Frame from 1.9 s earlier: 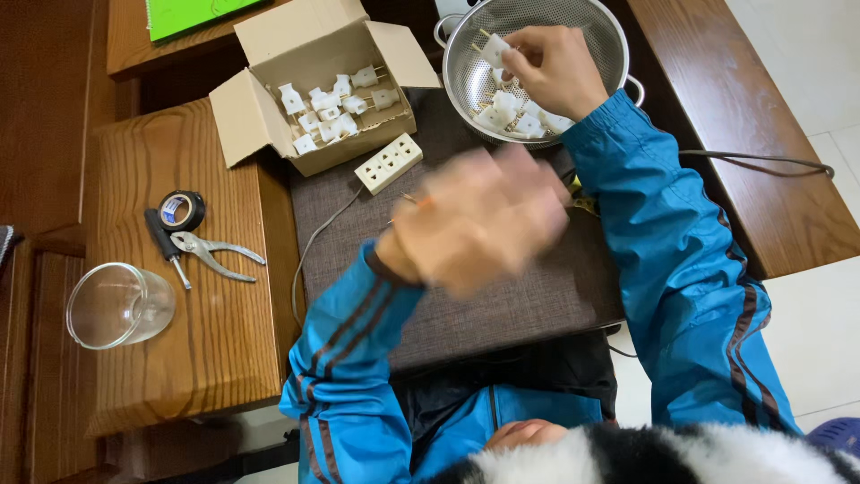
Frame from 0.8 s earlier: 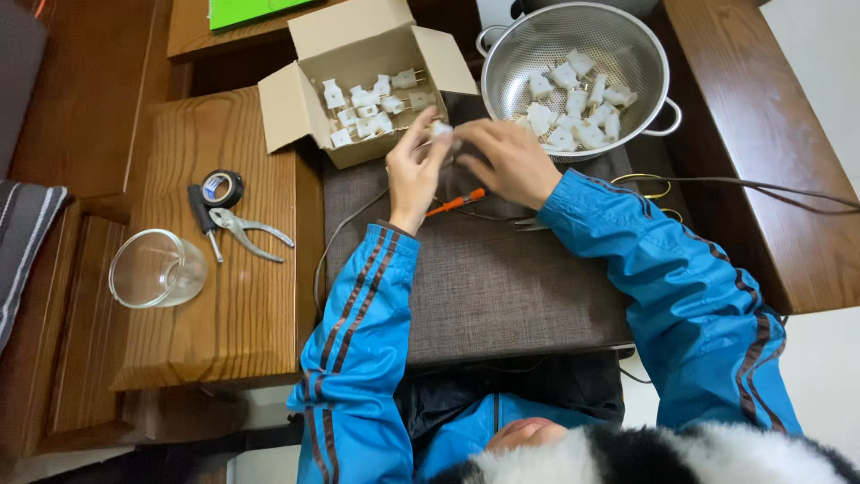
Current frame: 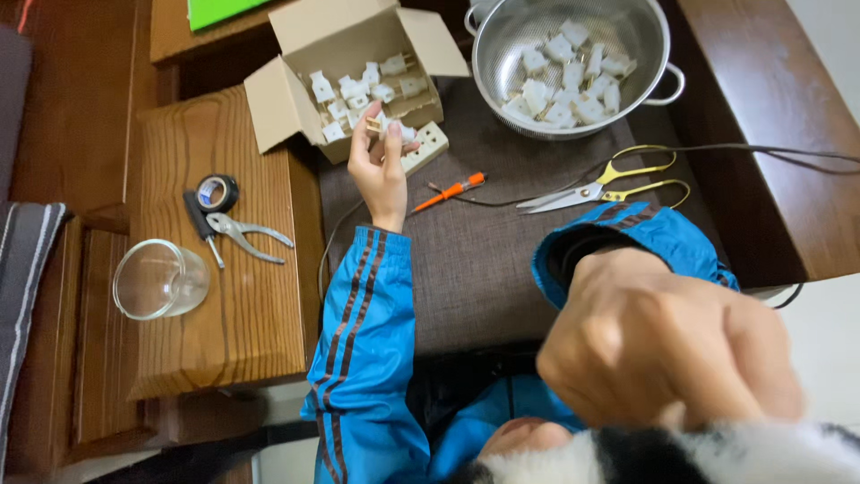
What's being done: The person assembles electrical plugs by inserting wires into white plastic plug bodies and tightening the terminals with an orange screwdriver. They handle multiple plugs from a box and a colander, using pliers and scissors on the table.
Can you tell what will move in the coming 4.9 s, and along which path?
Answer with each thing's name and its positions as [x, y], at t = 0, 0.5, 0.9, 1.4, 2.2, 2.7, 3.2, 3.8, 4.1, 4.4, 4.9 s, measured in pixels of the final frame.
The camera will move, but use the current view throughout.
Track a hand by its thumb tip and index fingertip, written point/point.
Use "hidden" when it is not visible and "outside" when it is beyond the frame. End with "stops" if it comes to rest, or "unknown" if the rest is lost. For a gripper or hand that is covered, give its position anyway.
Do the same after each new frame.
white two-pin plug: [395, 129] [396, 131] [398, 126] [397, 127] [391, 131] [371, 115] [381, 123] [400, 123] [408, 123] stops
orange screwdriver: [450, 191] [450, 191] [450, 191] [450, 191] [450, 191] [450, 191] [448, 181] [455, 121] stops
left hand: [392, 125]/[376, 103] [394, 124]/[379, 104] [396, 122]/[380, 100] [397, 121]/[385, 103] [390, 126]/[373, 101] [383, 121]/[359, 110] [374, 121]/[378, 125] [389, 128]/[398, 122] [397, 129]/[404, 121] [401, 129]/[405, 119] [400, 130]/[407, 127]
right hand: [596, 380]/[571, 392] [617, 357]/[597, 377] [655, 384]/[641, 409] [758, 400]/[744, 427] [462, 416]/[435, 400] [454, 175]/[454, 174] [469, 176]/[475, 174] [473, 118]/[466, 107] [473, 119]/[470, 109] [475, 116]/[471, 108] [472, 123]/[471, 111]

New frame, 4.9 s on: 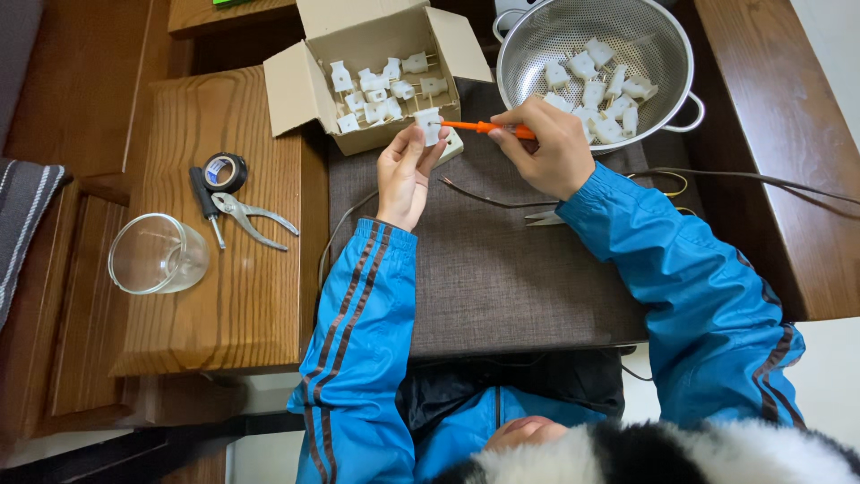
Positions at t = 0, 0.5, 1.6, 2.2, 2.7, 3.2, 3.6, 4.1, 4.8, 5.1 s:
right hand: [493, 130]/[494, 119] [496, 130]/[497, 120] [491, 138]/[496, 127] [487, 142]/[489, 134] [497, 131]/[501, 126] [501, 123]/[500, 120] [498, 124]/[499, 117] [498, 124]/[501, 117] [498, 131]/[507, 131] [498, 129]/[504, 121]

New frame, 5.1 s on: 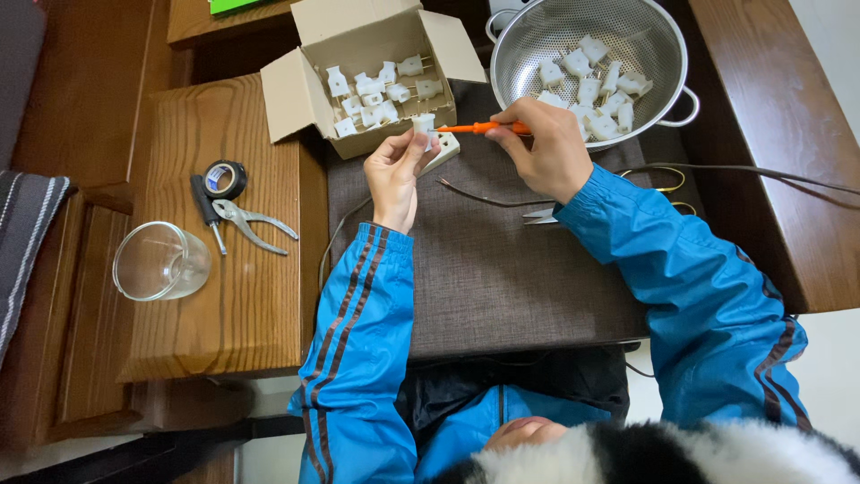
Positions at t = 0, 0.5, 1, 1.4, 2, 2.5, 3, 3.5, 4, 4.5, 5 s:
white two-pin plug: [423, 129] [424, 127] [426, 130] [500, 103] hidden hidden hidden [524, 90] stops
white two-pin plug: [551, 74] [551, 74] [551, 74] [551, 74] hidden hidden [426, 113] [424, 124] [426, 126] stops
orange screwdriver: [481, 128] [482, 128] [478, 133] [532, 103] [631, 48] outside [571, 43] [485, 123] [482, 130] [481, 130] [485, 124]
left hand: [423, 136]/[421, 135] [426, 134]/[420, 130] [426, 135]/[424, 135] [502, 111]/[498, 101] [538, 83]/[543, 87] [579, 48]/outside [421, 120]/[434, 106] [415, 132]/[420, 137] [417, 132]/[431, 121] [424, 132]/[423, 119] [427, 133]/[426, 123]
right hand: [490, 130]/[496, 121] [494, 123]/[498, 131] [487, 136]/[481, 127] outside/[689, 3] outside outside [582, 44]/[581, 43] [494, 124]/[494, 115] [489, 135]/[494, 124] [497, 127]/[503, 135] [488, 129]/[490, 113]

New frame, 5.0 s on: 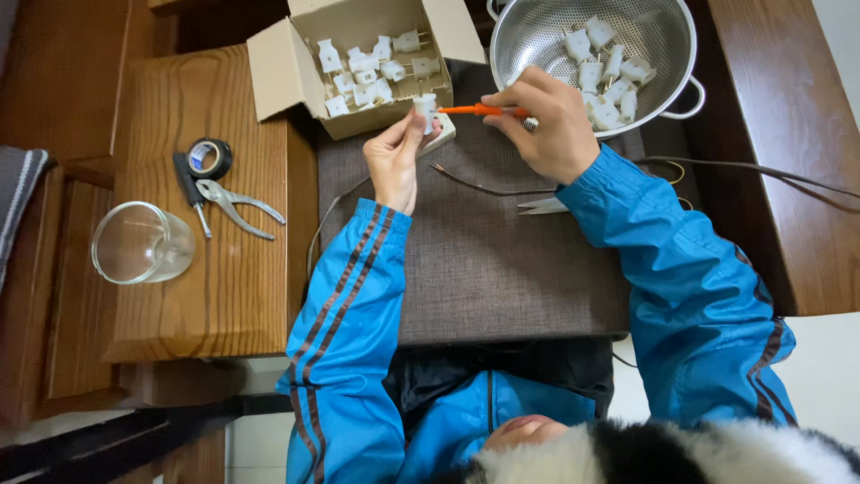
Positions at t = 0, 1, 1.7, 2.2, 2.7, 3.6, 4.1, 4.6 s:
white two-pin plug: [426, 112] [434, 119] [437, 122] [448, 128] [463, 144] [475, 158] [475, 161] [471, 166]
orange screwdriver: [481, 110] [488, 110] [488, 114] [492, 117] [498, 124] [505, 127] [512, 110] [509, 105]
left hand: [421, 118]/[421, 105] [427, 120]/[438, 116] [429, 120]/[440, 115] [442, 128]/[450, 123] [456, 139]/[468, 138] [481, 158]/[478, 158] [476, 167]/[475, 150] [473, 178]/[477, 149]
right hand: [484, 117]/[487, 99] [497, 110]/[500, 81] [483, 119]/[498, 98] [500, 114]/[503, 96] [490, 113]/[503, 106] [504, 109]/[511, 109] [513, 92]/[526, 96] [506, 95]/[514, 96]

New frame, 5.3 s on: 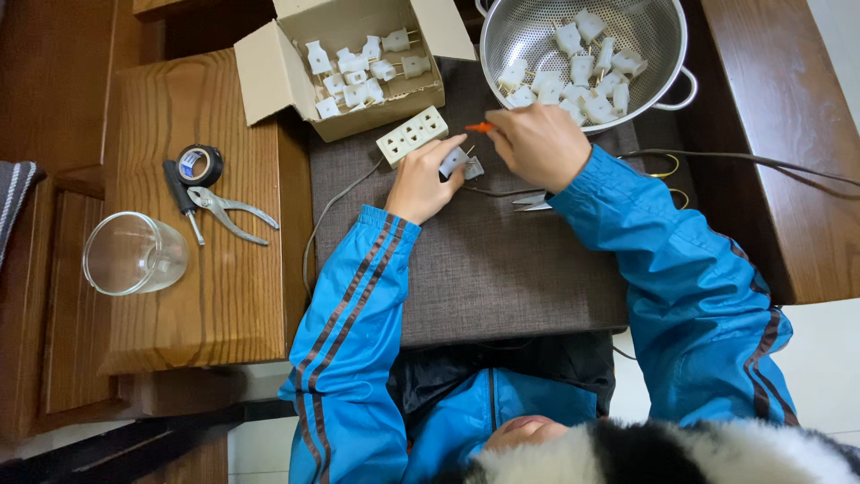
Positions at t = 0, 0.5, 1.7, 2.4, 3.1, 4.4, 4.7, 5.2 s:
white two-pin plug: [453, 161] [440, 157] [409, 210] stops
white plug cover half: [473, 168] [473, 168] [466, 169] [464, 160] hidden [424, 138] [428, 160] [445, 158]
orange screwdriver: [485, 128] [499, 141] [482, 132] stops
left hand: [461, 167]/[465, 137] [447, 154]/[455, 138] [426, 165]/[432, 158] [435, 161]/[438, 156] [434, 161]/[439, 156] [407, 131]/[412, 110] [419, 144]/[429, 136] [432, 151]/[439, 135]
right hand: [495, 134]/[493, 128] [525, 150]/[528, 152] [479, 182]/[468, 161] [479, 178]/[473, 174] [478, 176]/[471, 168] [482, 138]/[463, 141] [482, 152]/[473, 152] [482, 163]/[481, 149]

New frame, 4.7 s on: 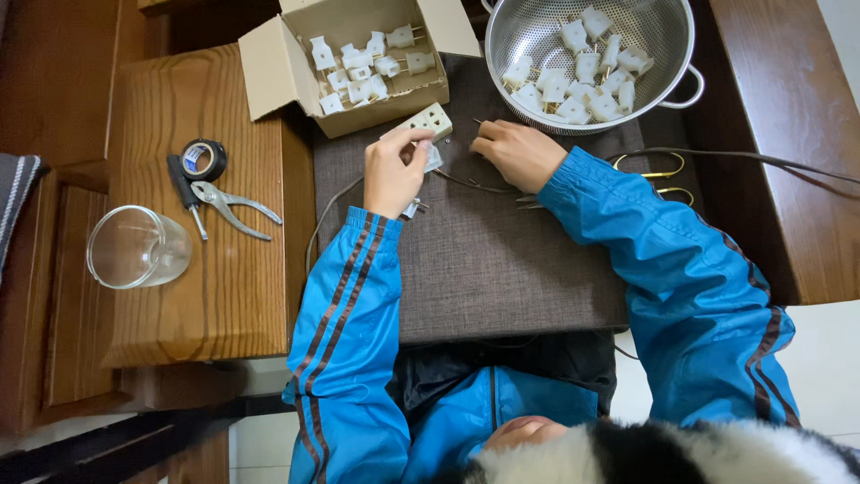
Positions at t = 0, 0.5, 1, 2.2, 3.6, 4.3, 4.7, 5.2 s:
white two-pin plug: [411, 207] [411, 207] [407, 204] [417, 189] [417, 189] hidden hidden hidden
white plug cover half: [431, 157] [448, 155] stops
dark electrical cable: [494, 191] [494, 191] [494, 191] [449, 175] [436, 161] [458, 211] stops
left hand: [423, 141]/[433, 133] [436, 148]/[443, 132] [410, 204]/[418, 187] [419, 134]/[424, 128] [359, 119]/[360, 112] [440, 140]/[444, 137] [453, 149]/[452, 142] [452, 151]/[451, 144]
right hand: [486, 150]/[477, 149] [486, 161]/[485, 147] [487, 154]/[485, 148] [458, 180]/[463, 168] [451, 164]/[446, 161] [463, 132]/[463, 119] [458, 144]/[456, 137] [463, 145]/[465, 141]

